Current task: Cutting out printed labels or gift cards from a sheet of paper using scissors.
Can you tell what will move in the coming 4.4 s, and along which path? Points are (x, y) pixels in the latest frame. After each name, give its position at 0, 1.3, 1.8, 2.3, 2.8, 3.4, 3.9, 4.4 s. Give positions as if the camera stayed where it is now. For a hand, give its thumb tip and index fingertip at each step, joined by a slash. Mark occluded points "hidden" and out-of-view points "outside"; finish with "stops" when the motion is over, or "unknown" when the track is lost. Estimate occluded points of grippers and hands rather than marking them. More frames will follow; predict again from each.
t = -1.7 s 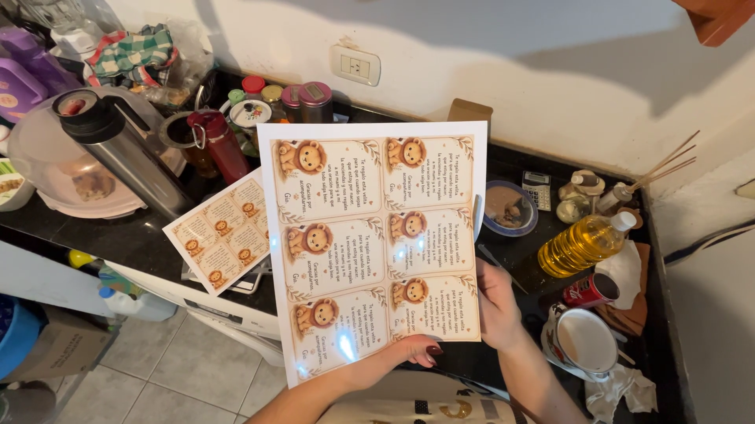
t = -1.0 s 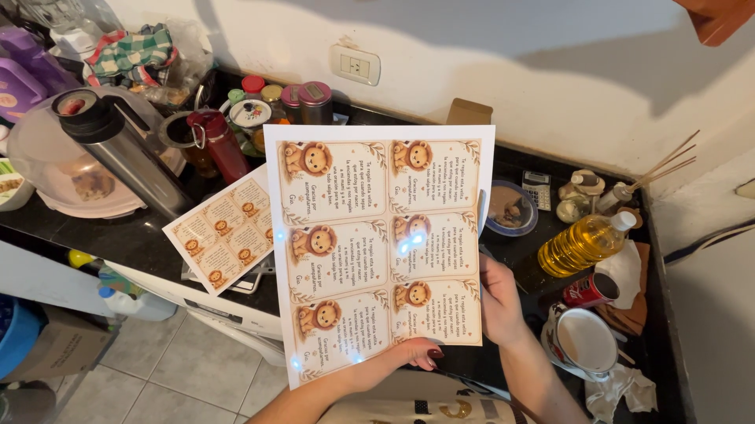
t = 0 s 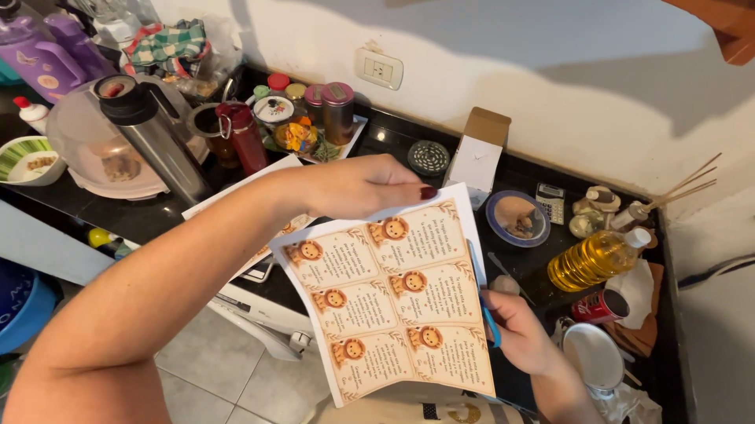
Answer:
sheet of large printed lion cards: (394, 294) (406, 299) (408, 303) (409, 306) (409, 307) (409, 308) (402, 308) (298, 206)
blue-handled scissors: (486, 304) (501, 300) (502, 297) (502, 294) (503, 293) (502, 288) (497, 296) (467, 273)
left hand: (423, 198)/(414, 222) (456, 199)/(445, 214) (458, 203)/(444, 219) (462, 206)/(448, 222) (465, 209)/(447, 224) (467, 213)/(448, 227) (460, 211)/(445, 228) (290, 102)/(290, 124)
right hand: (476, 322)/(459, 305) (485, 312)/(467, 296) (486, 305)/(468, 289) (485, 303)/(467, 283) (484, 299)/(466, 277) (484, 290)/(467, 272) (476, 283)/(460, 268) (461, 289)/(461, 287)

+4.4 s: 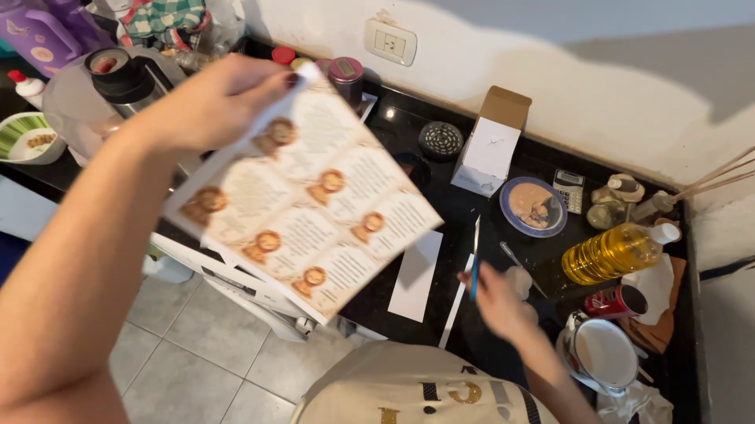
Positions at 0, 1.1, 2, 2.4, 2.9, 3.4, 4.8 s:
sheet of large printed lion cards: (302, 198) (372, 268) (341, 198) (315, 223) (320, 231) stops
blue-handled scissors: (475, 266) (449, 183) (507, 266) (493, 343) (492, 345) (493, 344) (489, 337)
left hand: (294, 87)/(293, 111) (383, 164)/(387, 189) (434, 280)/(441, 245) (439, 314)/(455, 309) (450, 321)/(466, 327) (451, 323)/(466, 325) (436, 318)/(449, 307)
right hand: (469, 282)/(469, 280) (451, 194)/(442, 187) (488, 282)/(483, 268) (482, 368)/(470, 349) (480, 367)/(470, 344) (481, 370)/(472, 345) (472, 363)/(475, 359)

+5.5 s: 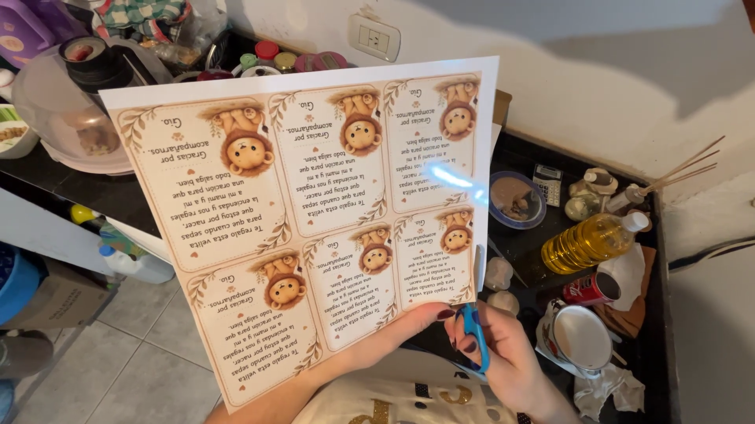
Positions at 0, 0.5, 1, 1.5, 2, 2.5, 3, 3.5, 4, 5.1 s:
sheet of large printed lion cards: (316, 227) (330, 218) (339, 223) (349, 226) (352, 229) (355, 227) (357, 237) (335, 205) (376, 209) (384, 242)
blue-handled scissors: (473, 316) (475, 314) (481, 316) (499, 311) (503, 305) (501, 305) (503, 303) (502, 353) (507, 306) (504, 306)
left hand: (434, 310)/(449, 301) (438, 314)/(456, 307) (442, 318)/(461, 306) (404, 330)/(412, 284) (402, 329)/(412, 286) (402, 328)/(411, 279) (405, 333)/(416, 293) (380, 287)/(400, 283) (388, 307)/(403, 307) (414, 319)/(429, 307)
right hand: (459, 345)/(462, 342) (461, 334)/(455, 329) (466, 331)/(456, 316) (477, 326)/(471, 315) (481, 318)/(472, 303) (480, 320)/(472, 313) (479, 315)/(470, 294) (507, 376)/(492, 366) (513, 334)/(516, 362) (482, 311)/(469, 281)

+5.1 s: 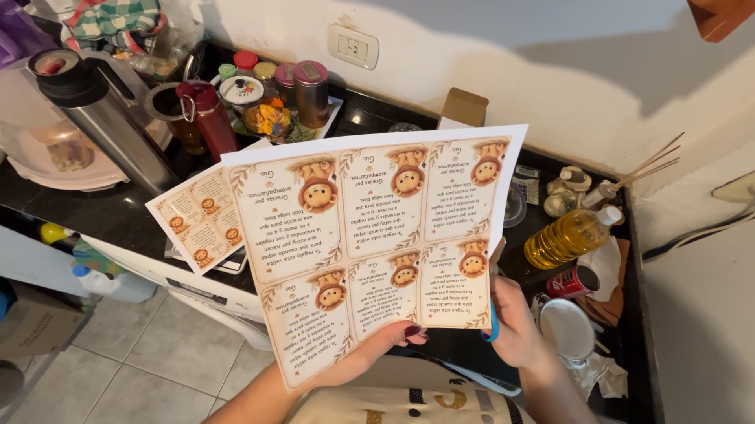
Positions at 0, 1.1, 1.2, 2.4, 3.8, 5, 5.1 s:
blue-handled scissors: (492, 306) (493, 298) (492, 298) (495, 264) (495, 282) (497, 274) (495, 274)
right hand: (471, 313)/(457, 284) (473, 307)/(455, 290) (472, 306)/(455, 291) (470, 293)/(457, 275) (469, 298)/(457, 276) stops

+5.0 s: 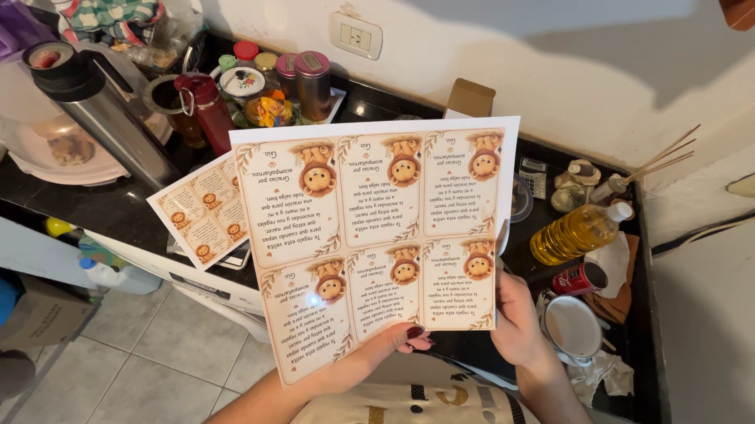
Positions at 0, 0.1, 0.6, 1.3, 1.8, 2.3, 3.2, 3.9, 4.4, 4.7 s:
sheet of large printed lion cards: (374, 243) (372, 240) (366, 243) (363, 244) (365, 246) (365, 247) (367, 255) stops
blue-handled scissors: (500, 271) (499, 271) (492, 271) (491, 271) (491, 262) (488, 258) (476, 251) stops
left hand: (404, 327)/(423, 324) (403, 325)/(424, 324) (406, 325)/(422, 317) (404, 327)/(419, 313) (401, 327)/(415, 311) (401, 330)/(418, 315) (392, 333)/(408, 321) (395, 336)/(413, 334) stops
right hand: (472, 295)/(459, 279) (472, 296)/(459, 278) (469, 296)/(454, 282) (468, 296)/(453, 281) (468, 295)/(454, 283) (466, 293)/(451, 281) (455, 290)/(446, 281) (455, 288)/(446, 274) stops

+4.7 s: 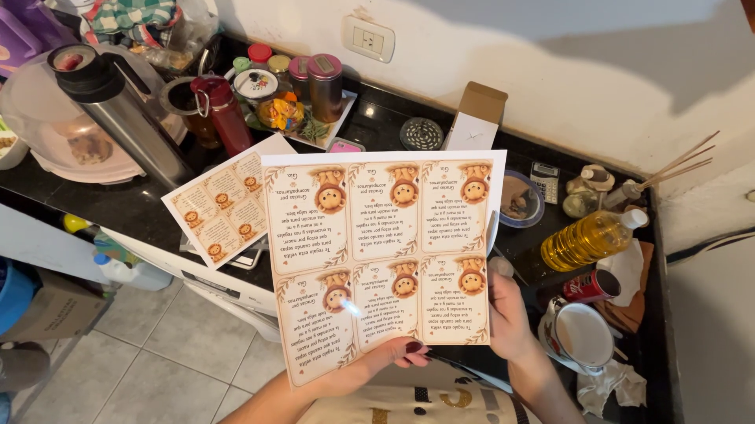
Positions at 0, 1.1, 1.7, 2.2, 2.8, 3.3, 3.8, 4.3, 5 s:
sheet of large printed lion cards: (381, 260) (389, 265) (390, 266) (393, 270) (420, 291) (411, 300) (420, 274) (374, 270) (402, 291)
blue-handled scissors: (490, 254) (494, 249) (493, 246) (500, 241) (493, 307) (492, 299) (507, 278) (583, 310) (516, 282)
left hand: (408, 343)/(423, 338) (410, 347)/(424, 351) (409, 349)/(425, 342) (412, 353)/(427, 343) (286, 222)/(293, 193) (446, 229)/(444, 239) (450, 205)/(447, 210) (436, 190)/(435, 195) (446, 203)/(457, 210)
right hand: (467, 292)/(453, 276) (469, 286)/(455, 273) (468, 285)/(457, 274) (473, 282)/(461, 266) (474, 302)/(460, 280) (475, 304)/(463, 280) (487, 290)/(471, 264) (606, 332)/(608, 353) (522, 315)/(492, 302)

